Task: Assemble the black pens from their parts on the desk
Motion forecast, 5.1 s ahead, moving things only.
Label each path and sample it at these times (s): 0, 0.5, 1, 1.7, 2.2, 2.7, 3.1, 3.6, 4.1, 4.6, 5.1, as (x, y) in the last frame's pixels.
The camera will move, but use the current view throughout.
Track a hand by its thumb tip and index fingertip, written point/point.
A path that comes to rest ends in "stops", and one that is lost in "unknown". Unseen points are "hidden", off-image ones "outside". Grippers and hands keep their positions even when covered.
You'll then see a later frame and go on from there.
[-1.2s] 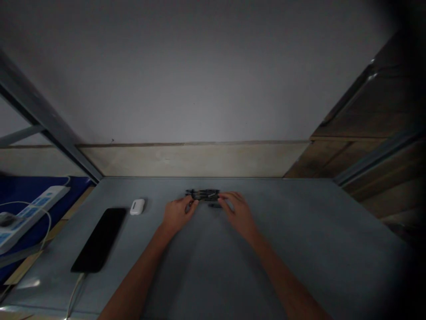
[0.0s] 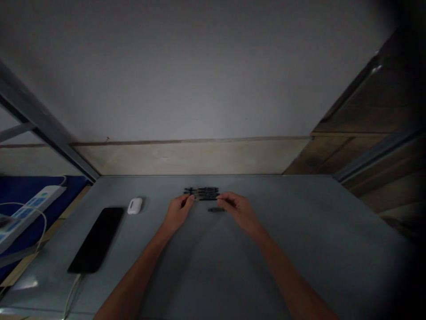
black pen barrel with refill: (206, 199) (206, 200) (207, 200) (206, 200) (206, 199) (208, 199) (207, 199) (207, 199) (208, 201) (210, 200) (204, 209)
left hand: (194, 195)/(191, 207) (193, 195)/(190, 206) (194, 196)/(192, 206) (192, 196)/(190, 207) (194, 195)/(192, 206) (193, 195)/(192, 205) (195, 197)/(194, 206) (196, 197)/(194, 207) (196, 198)/(196, 207) (201, 205)/(200, 206) (206, 213)/(206, 212)
right hand: (218, 199)/(217, 202) (217, 201)/(216, 204) (218, 198)/(218, 207) (217, 200)/(216, 203) (218, 198)/(217, 204) (219, 196)/(219, 207) (219, 197)/(218, 206) (218, 199)/(217, 201) (219, 197)/(219, 207) (222, 196)/(222, 203) (209, 208)/(209, 214)

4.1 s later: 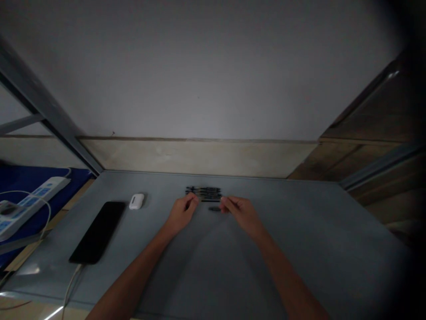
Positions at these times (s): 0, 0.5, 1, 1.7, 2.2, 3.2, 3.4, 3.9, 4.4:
black pen barrel with refill: (210, 201) (212, 201) (205, 209) (202, 204) (203, 206) (207, 211) stops
black pen grip section: (216, 209) (216, 209) (223, 210) (230, 202) (229, 203) (219, 212) (220, 212) (220, 209) hidden
left hand: (198, 198)/(197, 206) (202, 205)/(201, 206) (207, 213)/(207, 213) (203, 207)/(202, 207) (204, 208)/(202, 207) (209, 215)/(205, 210) (210, 215)/(207, 209) (209, 214)/(206, 209) (207, 213)/(204, 210)
right hand: (222, 198)/(221, 208) (224, 197)/(223, 204) (211, 208)/(210, 215) (224, 202)/(221, 200) (222, 202)/(219, 200) (211, 211)/(208, 210) (211, 208)/(213, 219) (213, 206)/(217, 217) unknown

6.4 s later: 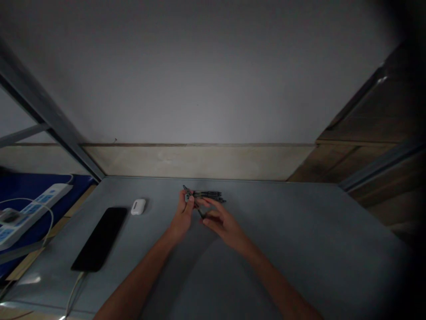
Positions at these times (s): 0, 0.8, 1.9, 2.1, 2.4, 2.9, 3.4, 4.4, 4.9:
black pen barrel with refill: (194, 202) (231, 211) (238, 207) (238, 208) (238, 209) (233, 211) (229, 212) (223, 214) (224, 217)
right hand: (205, 219)/(203, 201) (249, 190)/(244, 208) (263, 191)/(258, 206) (262, 191)/(258, 206) (263, 191)/(259, 206) (257, 192)/(254, 210) (248, 193)/(246, 210) (235, 195)/(227, 205) (242, 191)/(234, 205)

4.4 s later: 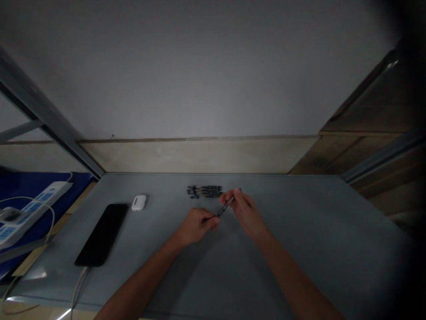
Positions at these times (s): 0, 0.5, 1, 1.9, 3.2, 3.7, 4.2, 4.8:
black pen barrel with refill: (224, 208) (225, 211) (226, 209) (221, 209) (214, 212) (214, 214) (216, 213) (217, 201)
left hand: (219, 219)/(215, 231) (221, 221)/(216, 234) (221, 221)/(216, 234) (217, 221)/(218, 225) (200, 202)/(197, 202) (197, 203)/(198, 204) (198, 205)/(199, 204) (210, 207)/(210, 210)
right hand: (236, 189)/(228, 199) (243, 184)/(235, 199) (232, 191)/(225, 194) (230, 191)/(221, 197) (206, 212)/(210, 216) (208, 208)/(217, 223) (211, 205)/(218, 222) (233, 188)/(228, 199)

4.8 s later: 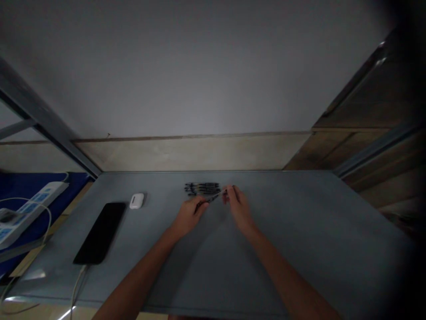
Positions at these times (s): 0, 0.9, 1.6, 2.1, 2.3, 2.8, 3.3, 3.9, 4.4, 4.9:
black pen barrel with refill: (214, 197) (221, 203) (226, 202) (225, 204) (225, 205) (226, 204) (230, 201) (225, 205) stops
left hand: (207, 204)/(208, 206) (215, 211)/(212, 221) (209, 203)/(212, 214) (216, 216)/(218, 217) (216, 214)/(217, 216) (215, 213)/(218, 214) (208, 201)/(213, 207) (214, 213)/(216, 212) stops
right hand: (229, 184)/(225, 195) (242, 183)/(238, 198) (251, 182)/(246, 195) (251, 183)/(251, 195) (250, 184)/(247, 196) (250, 185)/(251, 198) (250, 183)/(247, 196) (252, 183)/(248, 195) (252, 184)/(248, 198) (248, 185)/(247, 198)

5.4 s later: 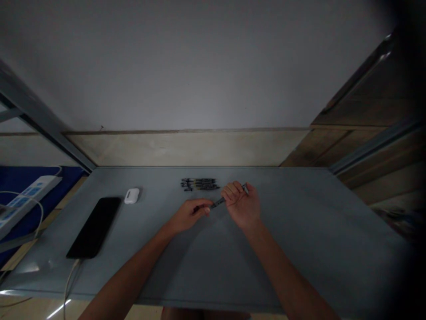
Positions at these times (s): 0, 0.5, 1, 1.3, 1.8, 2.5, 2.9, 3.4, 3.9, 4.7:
black pen barrel with refill: (222, 200) (222, 201) (222, 200) (222, 200) (220, 198) (199, 192) (183, 193) (161, 183) (157, 195) (157, 195)
left hand: (210, 208)/(213, 207) (210, 209)/(213, 206) (209, 208)/(213, 207) (210, 208)/(213, 208) (208, 205)/(213, 210) (180, 178)/(181, 185) (177, 177)/(180, 183) (164, 181)/(163, 182) (186, 189)/(188, 184) (195, 197)/(194, 195)
right hand: (245, 181)/(243, 193) (244, 181)/(244, 193) (245, 179)/(243, 193) (247, 179)/(245, 193) (248, 177)/(241, 189) (206, 194)/(206, 202) (195, 210)/(199, 216) (206, 202)/(202, 203) (212, 199)/(199, 195) (214, 202)/(198, 202)

